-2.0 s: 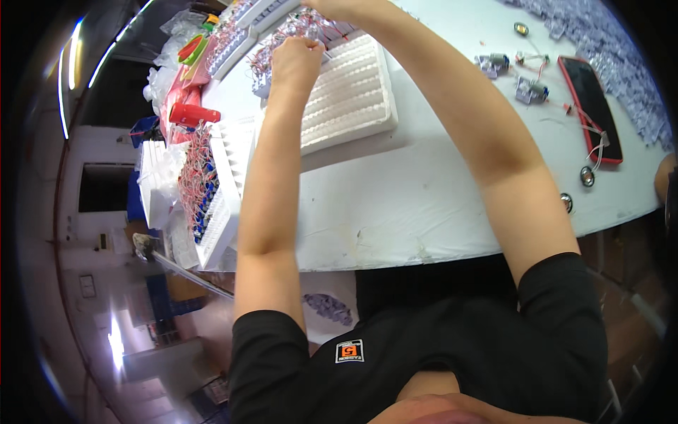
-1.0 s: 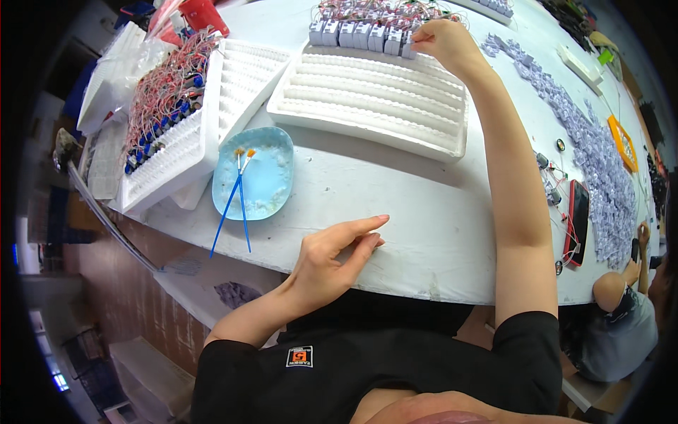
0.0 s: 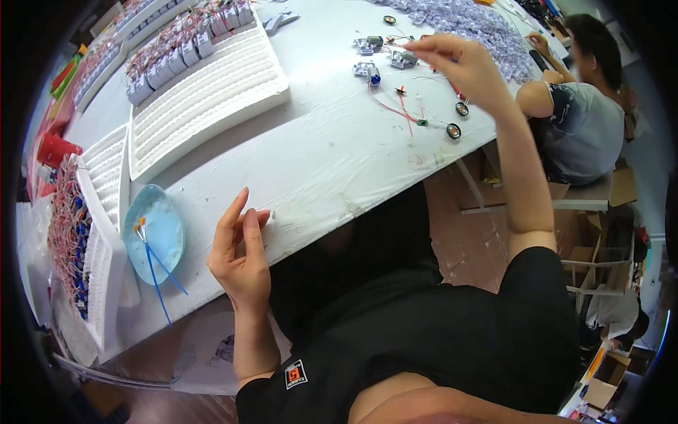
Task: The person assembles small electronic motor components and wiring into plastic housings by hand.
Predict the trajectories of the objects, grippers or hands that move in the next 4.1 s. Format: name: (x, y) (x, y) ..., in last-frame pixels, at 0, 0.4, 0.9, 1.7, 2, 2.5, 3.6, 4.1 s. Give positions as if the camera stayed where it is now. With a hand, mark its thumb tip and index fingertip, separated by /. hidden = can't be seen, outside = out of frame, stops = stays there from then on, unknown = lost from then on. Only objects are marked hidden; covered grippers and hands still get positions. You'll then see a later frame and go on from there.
motor housing with wires and speaker: (367, 72) (361, 72) (298, 166) (295, 174) stops
grey plastic housing cover: (272, 24) (272, 24) (272, 24) (285, 13) (267, 89) (280, 120) (243, 187) (223, 198)
left hand: (250, 218)/(240, 192) (246, 218)/(237, 194) (246, 216)/(237, 191) (244, 211)/(236, 189) (240, 202)/(232, 177) (271, 148)/(261, 122) (250, 213)/(238, 191) (232, 225)/(221, 202)
right hand: (413, 56)/(402, 48) (369, 73)/(372, 53) (299, 165)/(286, 142) (288, 21)/(276, 7) (294, 97)/(259, 71) (303, 129)/(264, 111) (311, 186)/(300, 178) (377, 240)/(360, 230)

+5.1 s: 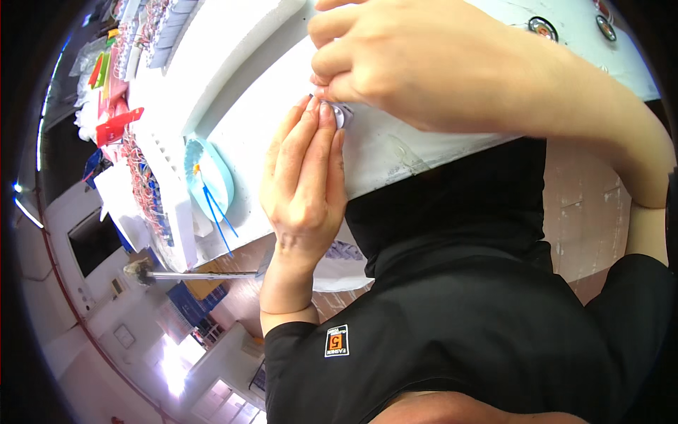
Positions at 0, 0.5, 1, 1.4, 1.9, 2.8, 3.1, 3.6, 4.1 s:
motor housing with wires and speaker: (335, 111) (331, 95) (311, 86) (280, 78) (163, 26) hidden hidden (128, 10) (137, 10)
grey plastic housing cover: (328, 109) (325, 103) (301, 93) (274, 76) (156, 25) hidden hidden (122, 12) (130, 12)
left hand: (328, 129)/(330, 107) (333, 122)/(314, 98) (310, 103)/(288, 87) (285, 102)/(261, 77) (163, 55)/(157, 36) unknown
right hand: (378, 90)/(388, 78) (368, 89)/(321, 79) (331, 87)/(316, 71) (298, 93)/(292, 69) (171, 42)/(177, 31) (344, 1)/outside outside outside outside

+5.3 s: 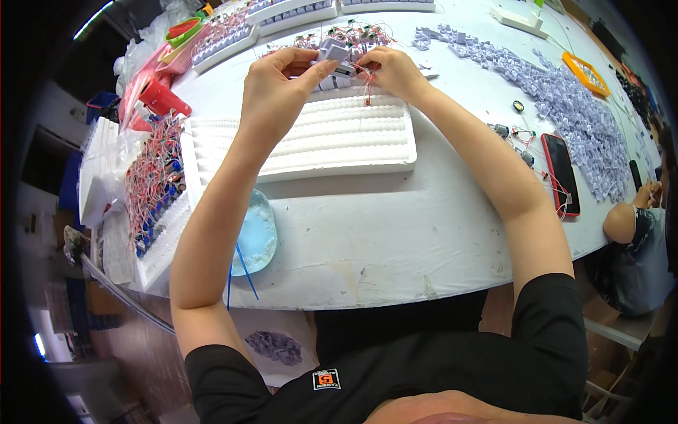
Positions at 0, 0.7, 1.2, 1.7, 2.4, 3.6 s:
left hand: (332, 63)/(320, 58) (336, 71)/(325, 65) (329, 75)/(320, 66) (327, 77)/(317, 67) (330, 80)/(320, 72) (342, 73)/(330, 66)

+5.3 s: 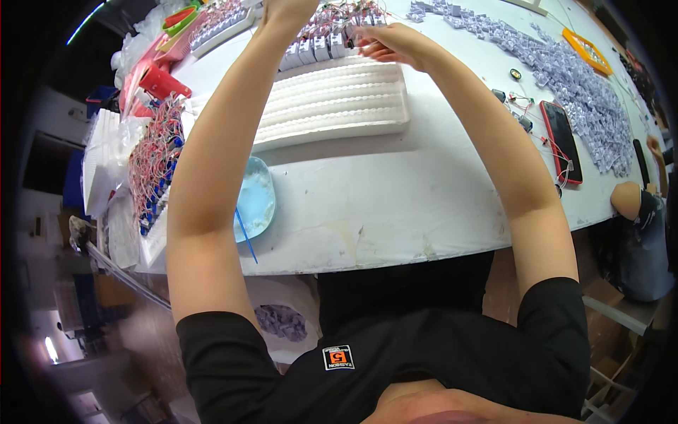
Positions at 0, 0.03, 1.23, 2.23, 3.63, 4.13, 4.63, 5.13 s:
motor housing with wires and speaker: hidden hidden (345, 27) (349, 22) hidden (358, 45) (371, 31) (378, 36)
grey plastic housing cover: hidden hidden (345, 20) (349, 20) hidden (357, 41) (368, 30) (376, 35)
left hand: outside outside (349, 25)/(334, 15) (359, 29)/(345, 20) (362, 38)/(355, 40) (362, 25)/(346, 25) (401, 235)/(410, 215) (380, 227)/(386, 210)
right hand: (370, 28)/(373, 35) (363, 22)/(364, 34) (349, 19)/(351, 22) (354, 20)/(351, 22) outside (366, 3)/(364, 1) (370, 47)/(365, 31) (375, 49)/(373, 43)

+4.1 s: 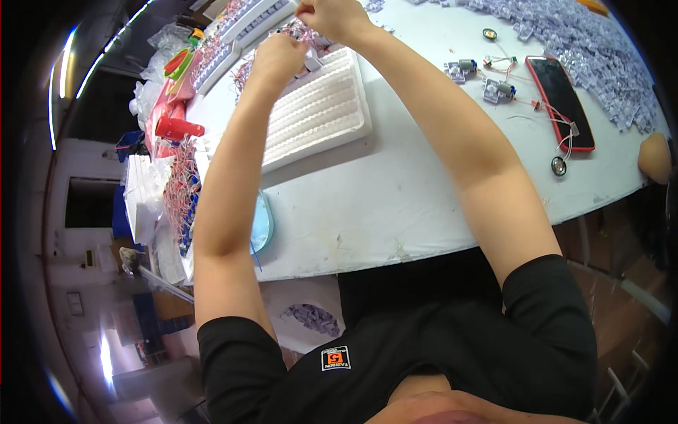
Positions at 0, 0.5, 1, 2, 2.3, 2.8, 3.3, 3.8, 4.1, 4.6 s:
motor housing with wires and speaker: (311, 60) (324, 41) (333, 43) (324, 50) (325, 49) (324, 49) (329, 52) (319, 55) stops
grey plastic housing cover: (309, 57) (321, 41) (331, 43) (322, 50) (324, 50) (323, 50) (327, 53) (317, 57) stops
left hand: (305, 43)/(295, 46) (356, 240)/(359, 221) (352, 231)/(354, 216) (357, 236)/(354, 220) (352, 236)/(348, 221) (353, 235)/(348, 220) (356, 233)/(355, 220) (348, 231)/(349, 218) (352, 230)/(354, 218) (347, 230)/(347, 217)
right hand: (303, 19)/(303, 17) (327, 57)/(320, 42) (334, 56)/(333, 51) (330, 59)/(339, 53) (335, 56)/(343, 55) (334, 54)/(340, 53) (337, 54)/(343, 57) (324, 59)/(329, 53) (323, 56)/(322, 50) (320, 50)/(313, 44)

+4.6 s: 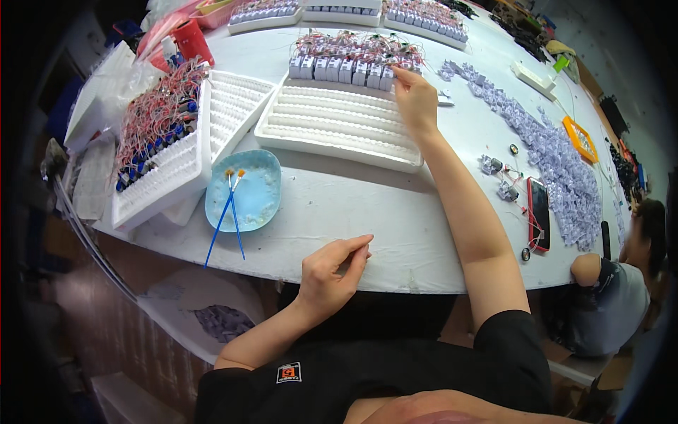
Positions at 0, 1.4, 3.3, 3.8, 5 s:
grey plastic housing cover: (445, 99) (445, 99) (445, 99) (445, 99) (441, 160)
right hand: (397, 80)/(393, 71) (378, 86)/(390, 79) (389, 76)/(390, 67) (385, 77)/(388, 68) (443, 171)/(442, 166)

